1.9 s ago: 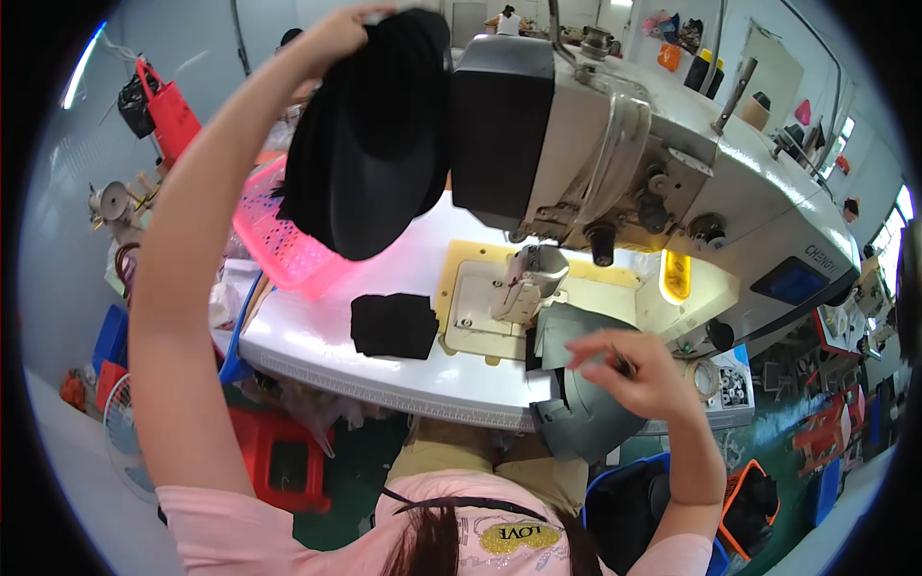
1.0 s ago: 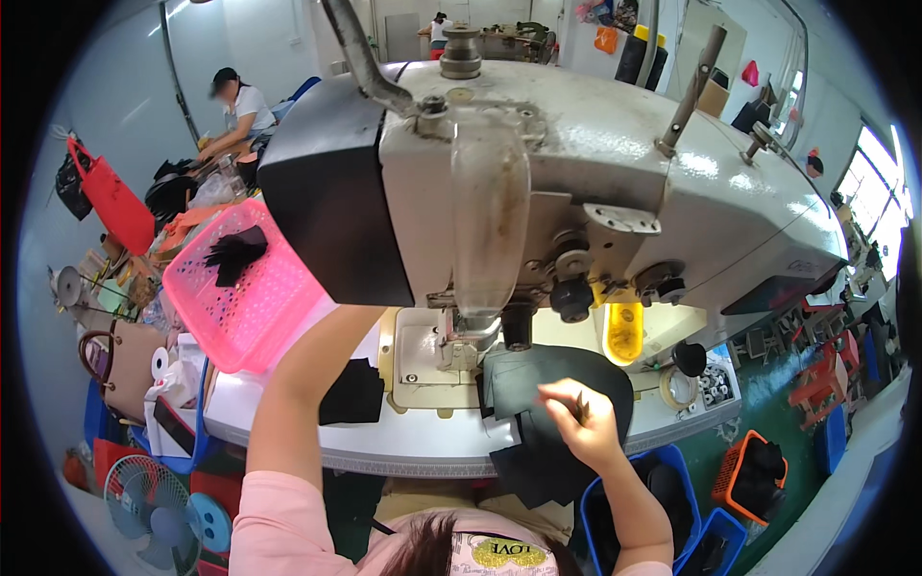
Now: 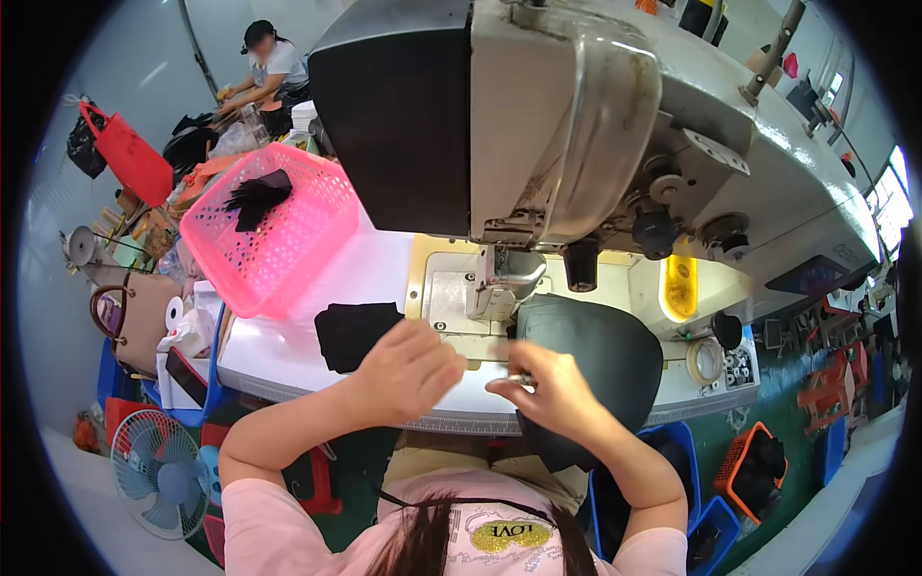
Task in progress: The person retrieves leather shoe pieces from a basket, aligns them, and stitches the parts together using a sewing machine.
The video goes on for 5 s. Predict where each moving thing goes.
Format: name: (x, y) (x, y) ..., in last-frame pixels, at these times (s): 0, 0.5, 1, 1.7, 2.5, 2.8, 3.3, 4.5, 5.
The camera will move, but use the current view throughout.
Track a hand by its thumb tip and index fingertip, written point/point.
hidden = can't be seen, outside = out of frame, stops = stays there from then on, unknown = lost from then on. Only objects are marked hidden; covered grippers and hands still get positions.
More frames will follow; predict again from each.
metal thread snips: (519, 380) (502, 345) (526, 345) (568, 312) (561, 336) (543, 310) (556, 314) (575, 322) (559, 309)
left hand: (448, 378)/(451, 369) (448, 350)/(461, 339) (449, 285)/(451, 277) (469, 263)/(472, 245) (509, 323)/(531, 304) (501, 275)/(498, 267) (489, 252)/(486, 245) (526, 313)/(538, 295) (495, 263)/(493, 257)
right hand: (495, 381)/(503, 362) (504, 361)/(525, 354) (515, 359)/(536, 344) (529, 290)/(527, 284) (525, 314)/(530, 311) (507, 295)/(509, 288) (527, 303)/(524, 303) (540, 311)/(535, 312) (531, 294)/(523, 275)

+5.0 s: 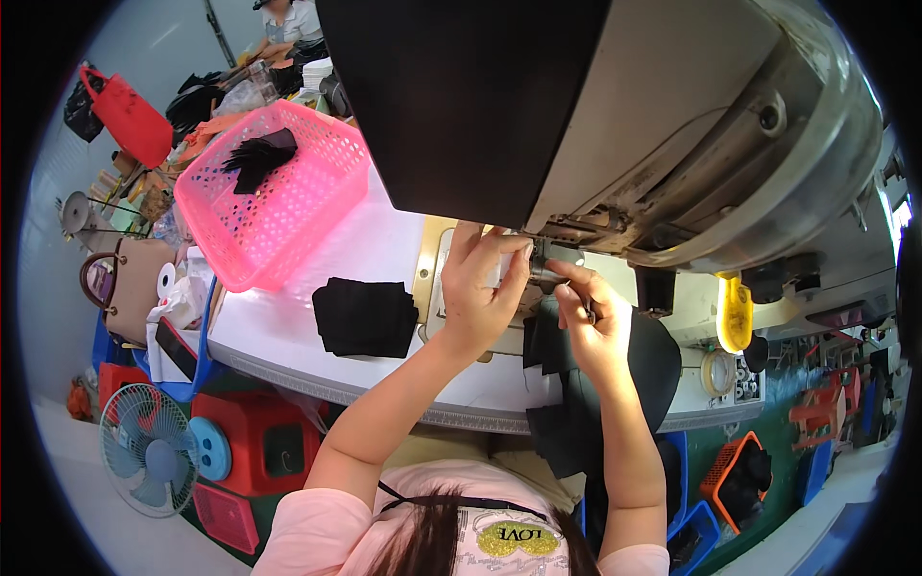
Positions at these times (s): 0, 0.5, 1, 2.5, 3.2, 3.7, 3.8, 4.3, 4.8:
metal thread snips: (588, 308) (592, 310) (559, 287) (553, 273) (579, 327) (613, 329) (637, 325) (584, 297) (588, 294)
small black leather patch: (366, 317) (366, 317) (366, 317) (381, 319) (401, 324) (416, 339) (426, 341) (488, 309) (491, 304)
curved black leather shoe upper: (583, 386) (583, 386) (583, 386) (583, 386) (604, 397) (606, 397) (616, 391) (584, 361) (584, 358)
left hand: (523, 250)/(523, 244) (522, 249)/(523, 242) (524, 252)/(530, 238) (368, 312)/(368, 290) (391, 315)/(395, 307) (421, 320)/(427, 317) (437, 319)/(439, 318) (520, 276)/(520, 266) (517, 269)/(516, 248)
right hand: (558, 289)/(551, 266) (561, 287)/(552, 264) (555, 258)/(556, 248) (556, 264)/(557, 247) (570, 340)/(580, 321) (606, 329)/(609, 321) (610, 320)/(612, 311) (561, 279)/(568, 269) (560, 269)/(567, 262)

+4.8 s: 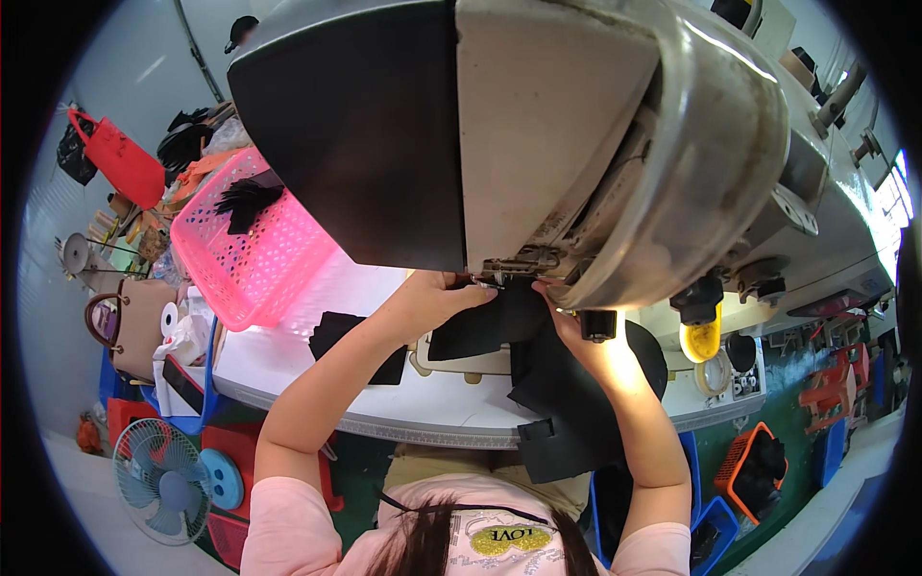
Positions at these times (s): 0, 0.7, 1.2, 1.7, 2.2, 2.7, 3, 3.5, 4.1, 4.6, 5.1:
metal thread snips: (565, 311) (579, 347) (589, 374) (742, 384) (723, 406) (527, 367) (535, 382) (538, 377) (539, 355) (539, 331) (528, 402)
small black leather patch: (470, 330) (465, 326) (466, 323) (470, 321) (470, 326) (487, 315) (459, 290) (462, 288) hidden hidden hidden
curved black leather shoe upper: (562, 374) (559, 372) (554, 362) (578, 365) (582, 367) (568, 405) (570, 411) (567, 410) (541, 378) (530, 347) (474, 296)
left hand: (493, 294)/(492, 273) (490, 291)/(496, 266) (494, 288)/(499, 261) (497, 283)/(501, 256) (498, 290)/(501, 259) (498, 347)/(487, 317) (479, 333)/(484, 322) (481, 337)/(487, 325) (485, 317)/(491, 304) (480, 306)/(488, 294) (463, 316)/(472, 301)
right hand: (536, 290)/(542, 282) (539, 284)/(548, 267) (597, 324)/(597, 307) (748, 360)/(744, 339) (737, 370)/(733, 350) (530, 325)/(524, 309) (546, 342)/(532, 320) (546, 354)/(532, 320) (559, 329)/(530, 303) (557, 312)/(531, 284) (543, 389)/(517, 358)

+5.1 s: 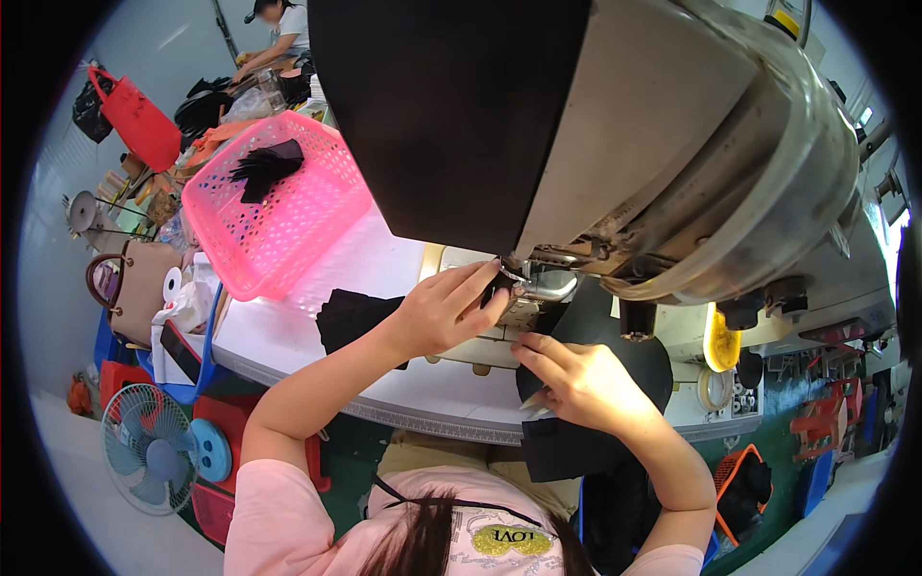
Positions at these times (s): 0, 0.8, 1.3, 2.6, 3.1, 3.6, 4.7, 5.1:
metal thread snips: (537, 399) (545, 320) (542, 370) (558, 383) (558, 361) (578, 349) (595, 320) (633, 330)
small black leather patch: hidden (498, 319) (506, 307) (503, 291) (497, 274) hidden hidden hidden
curved black leather shoe upper: (497, 285) (539, 351) (548, 321) (551, 302) (539, 310) (544, 275) (295, 10) (349, 121)
curved black leather shoe upper: (598, 338) (598, 338) (598, 338) (598, 338) (598, 338) (598, 338) (589, 398) (600, 398)
left hand: (481, 306)/(493, 291) (499, 290)/(494, 273) (513, 278)/(513, 251) (499, 312)/(503, 310) (501, 310)/(510, 299) (491, 272)/(496, 265) unknown
right hand: (552, 387)/(531, 353) (552, 313)/(543, 292) (556, 345)/(546, 309) (568, 357)/(557, 327) (567, 339)/(549, 306) (575, 312)/(570, 292) (578, 344)/(598, 324) (619, 328)/(623, 326)

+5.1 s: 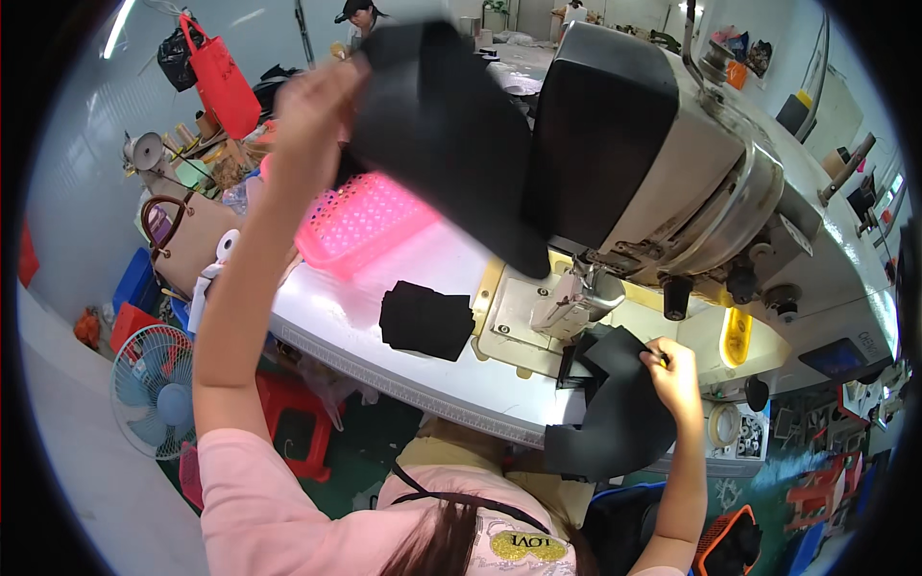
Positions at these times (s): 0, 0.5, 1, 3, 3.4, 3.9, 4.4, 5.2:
metal thread snips: (658, 357) (641, 360) (670, 364) hidden hidden (589, 371) (593, 361) (572, 382)
curved black leather shoe upper: (447, 137) (440, 171) (405, 138) stops
small black leather patch: (426, 320) (426, 320) (426, 320) hidden hidden (543, 293) (556, 289) (556, 305)
curved black leather shoe upper: (622, 415) (614, 415) (626, 410) (617, 374) (620, 364) (619, 323) (614, 310) (594, 332)
left hand: (354, 83)/(364, 86) (383, 60)/(391, 45) outside unknown
right hand: (646, 354)/(650, 353) (627, 361)/(633, 359) (650, 359)/(653, 357) (632, 331)/(634, 328) (621, 335)/(630, 329) (600, 346)/(598, 317) (603, 348)/(599, 313) (588, 375)/(579, 349)

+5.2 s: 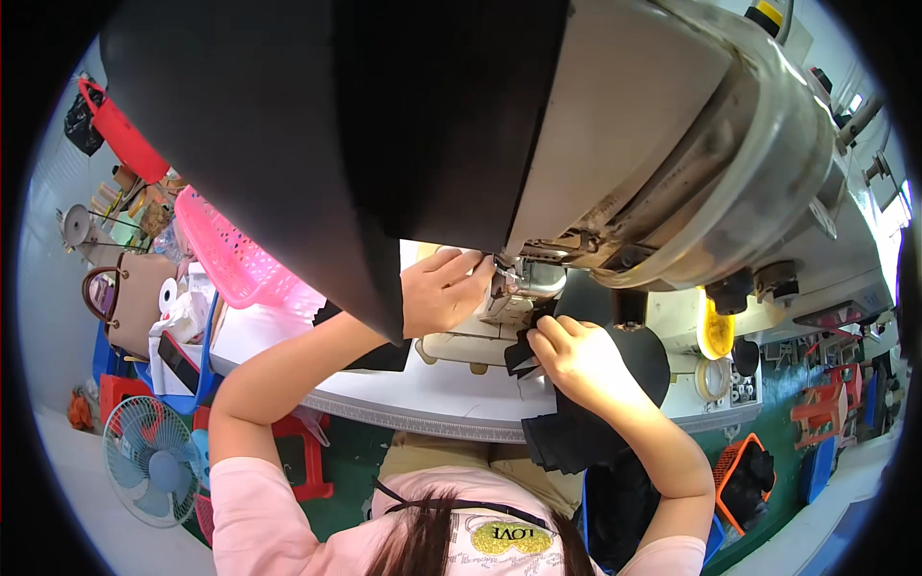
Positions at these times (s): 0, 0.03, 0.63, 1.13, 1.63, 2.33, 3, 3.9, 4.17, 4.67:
metal thread snips: (533, 372) (533, 371) (564, 305) (534, 351) (544, 359) (554, 371) (559, 348) (591, 341) (586, 324) (575, 331)
small black leather patch: (494, 294) (495, 294) (497, 307) (494, 308) (496, 308) (500, 293) (489, 268) (478, 254) hidden hidden
curved black leather shoe upper: (533, 338) (533, 338) (544, 333) (541, 313) (540, 312) (547, 301) (539, 308) hidden hidden (234, 86)
left hand: (468, 293)/(474, 285) (467, 293)/(474, 287) (480, 289)/(484, 276) (504, 283)/(496, 251) (506, 278)/(498, 248) (496, 311)/(499, 296) (495, 298)/(503, 287) (460, 207)/(471, 200) (320, 146)/(359, 135) unknown
right hand: (550, 360)/(534, 334) (552, 358)/(536, 334) (562, 295)/(548, 280) (542, 337)/(536, 294) (555, 346)/(541, 292) (557, 353)/(546, 315) (560, 323)/(543, 295) (582, 339)/(589, 326) (574, 335)/(576, 313) (575, 324)/(575, 313)

